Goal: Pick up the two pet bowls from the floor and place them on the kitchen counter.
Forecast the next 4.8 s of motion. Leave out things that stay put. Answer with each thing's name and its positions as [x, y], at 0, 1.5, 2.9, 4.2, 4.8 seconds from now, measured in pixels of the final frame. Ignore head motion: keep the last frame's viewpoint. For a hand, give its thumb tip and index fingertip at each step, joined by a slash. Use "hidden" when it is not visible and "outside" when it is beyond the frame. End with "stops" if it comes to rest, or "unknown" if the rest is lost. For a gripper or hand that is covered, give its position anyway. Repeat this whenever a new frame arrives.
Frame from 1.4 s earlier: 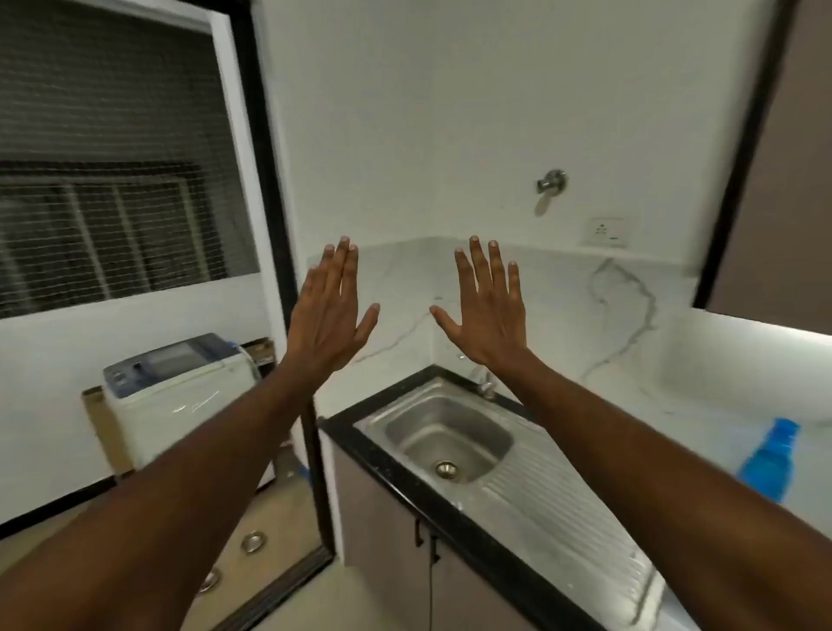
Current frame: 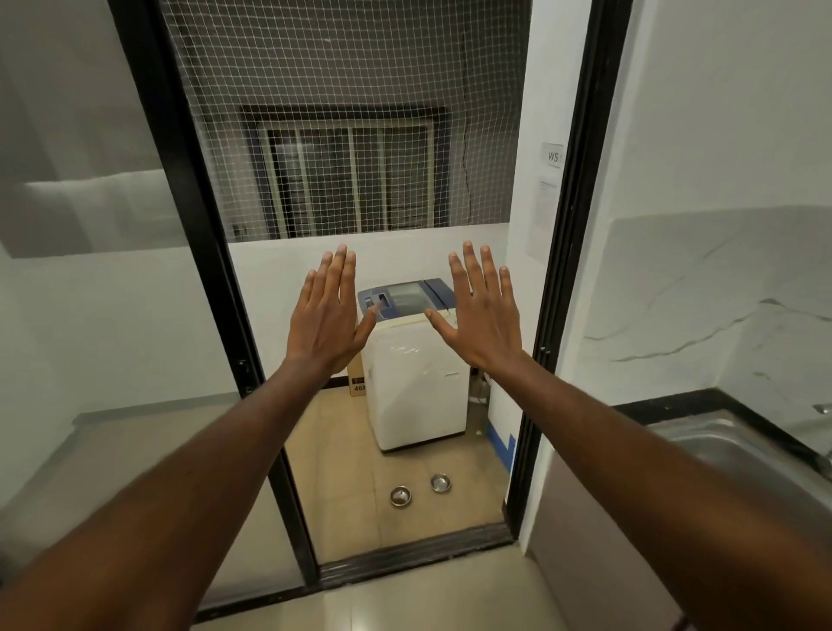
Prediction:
left hand: [375, 304]/[346, 256] [365, 289]/[350, 265] [400, 391]/[389, 380] [391, 498]/[391, 502] [394, 496]/[395, 497]
right hand: [427, 306]/[457, 253] [398, 290]/[414, 267] [416, 394]/[427, 382] [447, 486]/[448, 490] [444, 486]/[446, 488]

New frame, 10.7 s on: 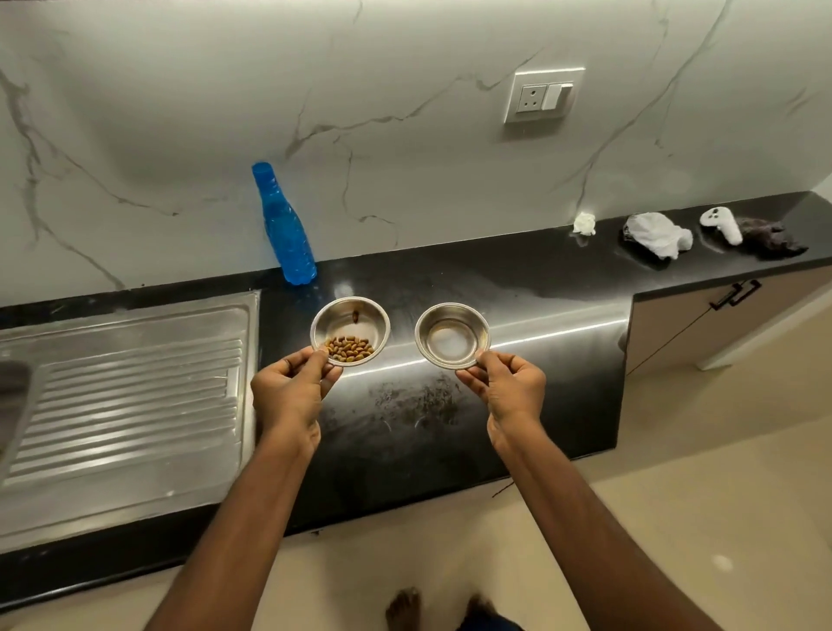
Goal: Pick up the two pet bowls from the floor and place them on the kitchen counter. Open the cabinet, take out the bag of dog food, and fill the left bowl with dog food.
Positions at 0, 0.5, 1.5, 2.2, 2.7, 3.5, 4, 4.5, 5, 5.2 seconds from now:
steel pet bowl with kibble: [350, 330] [329, 358] [338, 381] stops
steel pet bowl without kibble: [452, 334] [417, 347] [412, 371] stops
left hand: [324, 351]/[317, 350] [312, 380]/[304, 383] [323, 399]/[314, 402] [313, 368]/[299, 361] [347, 297]/[285, 236] [315, 85]/outside outside/[244, 12] outside outside outside
right hand: [480, 353]/[478, 358] [440, 361]/[441, 363] [432, 384]/[434, 384] [404, 361]/[423, 342] [352, 285]/[398, 222] [327, 62]/outside outside outside outside outside

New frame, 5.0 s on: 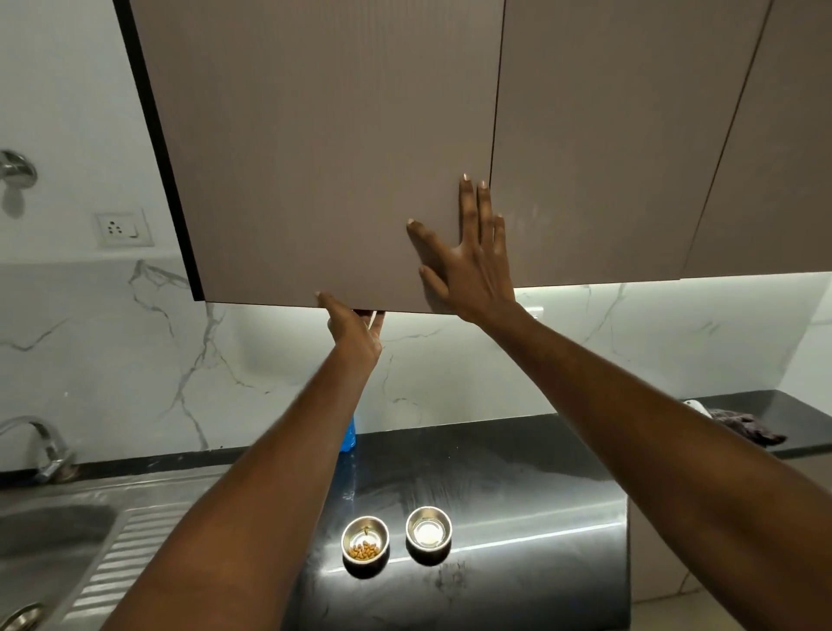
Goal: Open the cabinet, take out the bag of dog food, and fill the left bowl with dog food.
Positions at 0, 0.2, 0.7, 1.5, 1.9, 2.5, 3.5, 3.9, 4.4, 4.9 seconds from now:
brown wall cabinet door: [331, 143] [331, 139] [288, 94] outside outside outside outside outside outside outside
left hand: [326, 286]/[356, 282] [336, 297]/[357, 296] [331, 318]/[329, 318] [394, 210]/[249, 80] [208, 167]/outside outside outside outside outside [234, 406]/[173, 302]
right hand: [428, 264]/[419, 213] [420, 266]/[416, 213] [391, 278]/[430, 182] [279, 337]/[317, 291] [195, 431]/[242, 347] [21, 483]/[90, 360] outside outside [14, 501]/[150, 366] [310, 391]/[370, 300]

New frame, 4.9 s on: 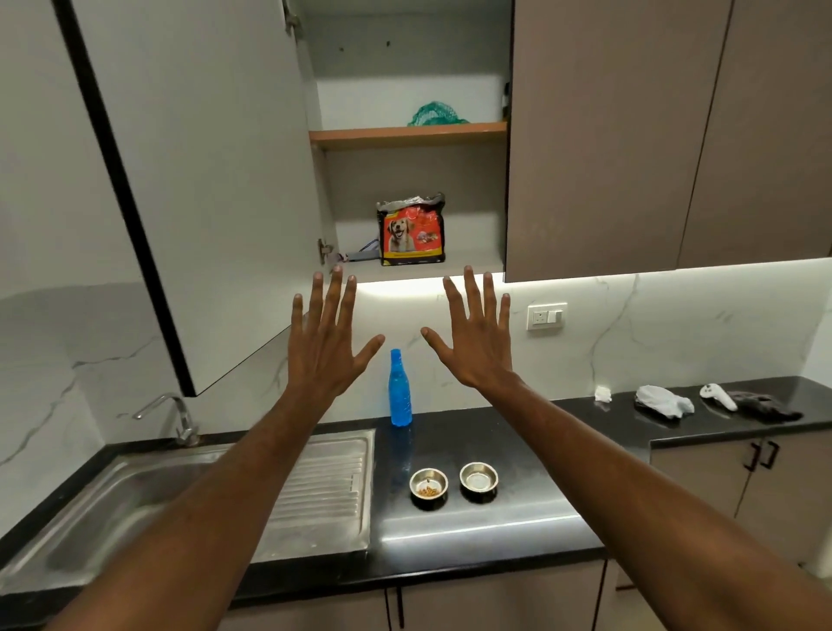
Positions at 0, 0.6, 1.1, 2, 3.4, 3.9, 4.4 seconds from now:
red and black dog food bag: [411, 230] [411, 230] [411, 230] [412, 231] [472, 400] [491, 469] [495, 499]
left hand: [382, 333]/[348, 279] [413, 295]/[381, 259] [397, 238]/[363, 224] [400, 220]/[402, 230] [464, 395]/[451, 398] [482, 463]/[467, 463] [494, 495]/[466, 494]
right hand: [423, 324]/[450, 278] [444, 294]/[461, 262] [425, 239]/[454, 220] [411, 226]/[432, 224] [479, 408]/[500, 390] [500, 475]/[515, 452] [513, 519]/[514, 474]

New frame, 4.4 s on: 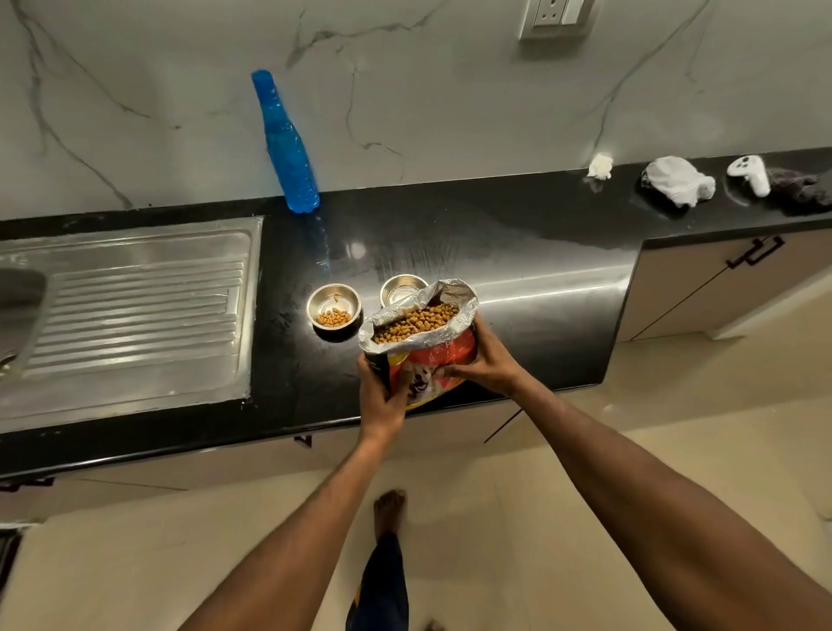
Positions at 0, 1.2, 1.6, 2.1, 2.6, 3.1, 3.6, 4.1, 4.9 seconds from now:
red and black dog food bag: [420, 343] [432, 336] [430, 330] [440, 331] [436, 329] [439, 342] [444, 343] [452, 350] [434, 327]
left hand: [414, 357]/[378, 339] [363, 277]/[354, 300] [431, 275]/[429, 267] [435, 276]/[429, 264] [440, 265]/[431, 263] [434, 274]/[427, 272] [418, 277]/[415, 276] [422, 363]/[420, 322] [407, 373]/[397, 319]
right hand: [441, 372]/[453, 308] [411, 395]/[471, 353] [397, 363]/[471, 358] [457, 391]/[477, 368] [468, 369]/[474, 388] [478, 378]/[475, 374] [498, 367]/[513, 359] [439, 392]/[494, 345] [451, 366]/[462, 315]

